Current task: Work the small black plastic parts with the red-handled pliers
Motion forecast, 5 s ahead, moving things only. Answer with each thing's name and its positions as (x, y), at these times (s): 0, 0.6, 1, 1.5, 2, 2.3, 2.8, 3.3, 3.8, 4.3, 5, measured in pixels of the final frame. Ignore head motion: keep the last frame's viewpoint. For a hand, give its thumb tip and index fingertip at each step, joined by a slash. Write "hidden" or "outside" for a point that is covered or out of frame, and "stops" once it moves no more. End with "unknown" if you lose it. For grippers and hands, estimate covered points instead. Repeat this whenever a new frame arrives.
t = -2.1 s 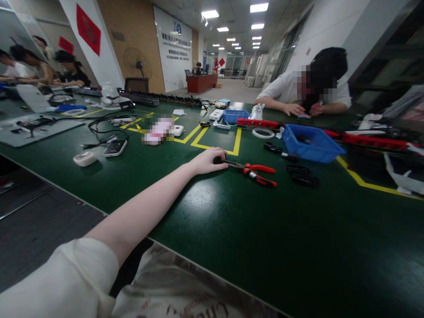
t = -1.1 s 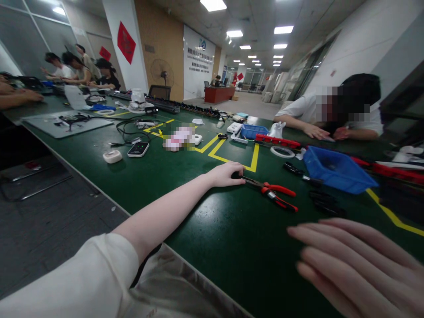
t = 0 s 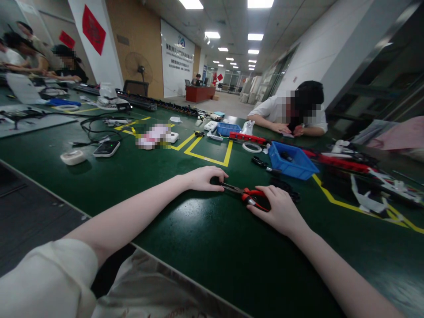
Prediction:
red-handled long-nose pliers: (247, 195) (250, 193) (251, 193) (249, 193) (249, 192) (248, 191) (251, 193) (254, 190) (255, 182) (218, 152) (199, 147)
small black plastic part: (215, 180) (214, 178) (215, 180) (216, 182) (217, 181) (216, 180) (218, 180) (218, 179) (220, 176) (223, 177) (227, 177)
left hand: (223, 190)/(220, 185) (220, 187)/(221, 183) (222, 189)/(222, 185) (223, 190)/(223, 187) (223, 190)/(223, 186) (223, 189)/(224, 185) (225, 190)/(225, 184) (225, 188)/(225, 183) (255, 204)/(254, 171) (225, 151)/(232, 150) (200, 152)/(202, 147)
right hand: (249, 205)/(254, 190) (252, 201)/(257, 187) (250, 202)/(258, 189) (250, 202)/(257, 182) (251, 200)/(260, 176) (252, 200)/(262, 174) (253, 200)/(264, 174) (257, 199)/(267, 175) (267, 180)/(272, 169) (225, 160)/(226, 149) (221, 182)/(227, 161)

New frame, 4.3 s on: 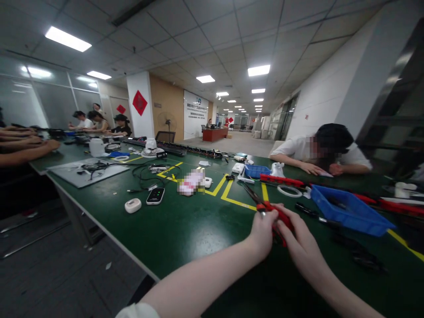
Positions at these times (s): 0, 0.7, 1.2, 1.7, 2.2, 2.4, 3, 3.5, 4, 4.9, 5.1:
red-handled long-nose pliers: (266, 208) (238, 198) (251, 209) (238, 211) (237, 212) (238, 213) (240, 217) stops
left hand: (278, 210)/(281, 207) (241, 204)/(241, 198) (248, 215)/(249, 208) (233, 213)/(236, 207) (233, 213)/(236, 208) (233, 214)/(236, 208) (235, 218)/(239, 212) (235, 219)/(236, 213) stops
right hand: (280, 220)/(275, 206) (271, 241)/(271, 214) (268, 236)/(266, 222) (272, 232)/(271, 223) (272, 231)/(266, 219) (272, 233)/(265, 222) (271, 238)/(264, 230) (269, 238)/(266, 232) (270, 239)/(264, 226) stops

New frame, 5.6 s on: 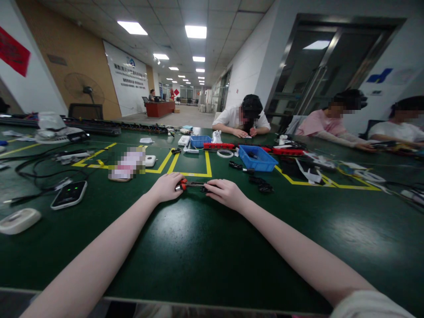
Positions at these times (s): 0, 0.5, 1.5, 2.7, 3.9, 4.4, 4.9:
red-handled long-nose pliers: (184, 185) (185, 185) (184, 187) (184, 187) (180, 187) (184, 189) (184, 195)

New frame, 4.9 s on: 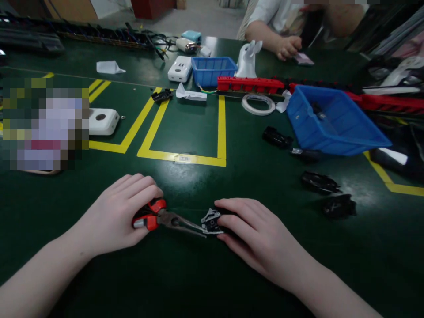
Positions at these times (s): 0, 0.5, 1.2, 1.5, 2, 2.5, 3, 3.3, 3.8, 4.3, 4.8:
red-handled long-nose pliers: (160, 216) (158, 215) (159, 213) (162, 210) stops
small black plastic part: (217, 223) (221, 226) (209, 223) (219, 225) (228, 233) (228, 211) (235, 213) (239, 206) (214, 245) (223, 237) (223, 237)
left hand: (152, 212)/(158, 204) (150, 211)/(159, 200) (158, 213)/(165, 200) (157, 214)/(166, 201) (157, 213)/(168, 198) stops
right hand: (225, 232)/(215, 224) (219, 241)/(213, 230) (213, 234)/(212, 229) (214, 223)/(215, 226) (218, 246)/(203, 222) (226, 215)/(213, 203) (224, 215)/(214, 205) (238, 198)/(227, 191) (209, 264)/(198, 253) (233, 208)/(221, 201) (234, 210)/(234, 209)

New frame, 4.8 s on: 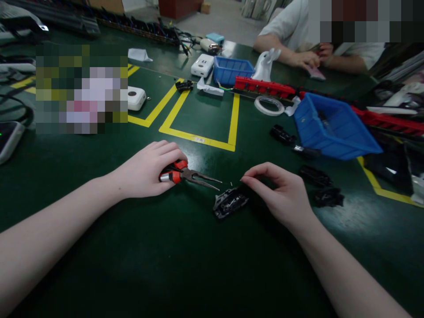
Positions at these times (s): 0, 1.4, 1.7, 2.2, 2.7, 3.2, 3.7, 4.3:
red-handled long-nose pliers: (183, 173) (184, 173) (184, 172) (185, 171) (185, 171) (189, 167) (210, 151) (212, 152)
small black plastic part: (231, 202) (221, 207) (224, 209) (231, 184) (234, 187) (239, 181) (260, 173) (262, 176)
left hand: (178, 176)/(186, 166) (176, 176)/(185, 166) (176, 176)/(185, 165) (174, 176)/(184, 165) (178, 176)/(186, 166) (185, 170)/(194, 162) (208, 155)/(216, 146) (207, 153)/(215, 145)
right hand: (244, 179)/(243, 179) (225, 206)/(218, 206) (227, 208)/(219, 211) (228, 197)/(219, 193) (236, 196)/(228, 179) (235, 188)/(234, 173) (256, 177)/(257, 160) (253, 178)/(254, 160)

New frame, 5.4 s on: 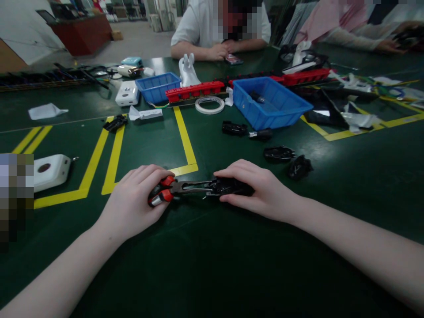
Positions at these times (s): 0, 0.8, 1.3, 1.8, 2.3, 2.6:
red-handled long-nose pliers: (172, 188) (174, 193) (174, 196) (174, 196) (174, 197) (174, 200)
small black plastic part: (231, 188) (231, 199) (226, 200) (229, 203) stops
left hand: (166, 194)/(172, 179) (166, 196)/(176, 180) (164, 199)/(173, 189) (164, 199)/(174, 187) (164, 198)/(174, 189) (163, 201)/(173, 193)
right hand: (223, 198)/(213, 177) (217, 208)/(211, 185) (217, 213)/(209, 188) (218, 218)/(213, 197) (217, 217)/(211, 195) (217, 221)/(210, 197)

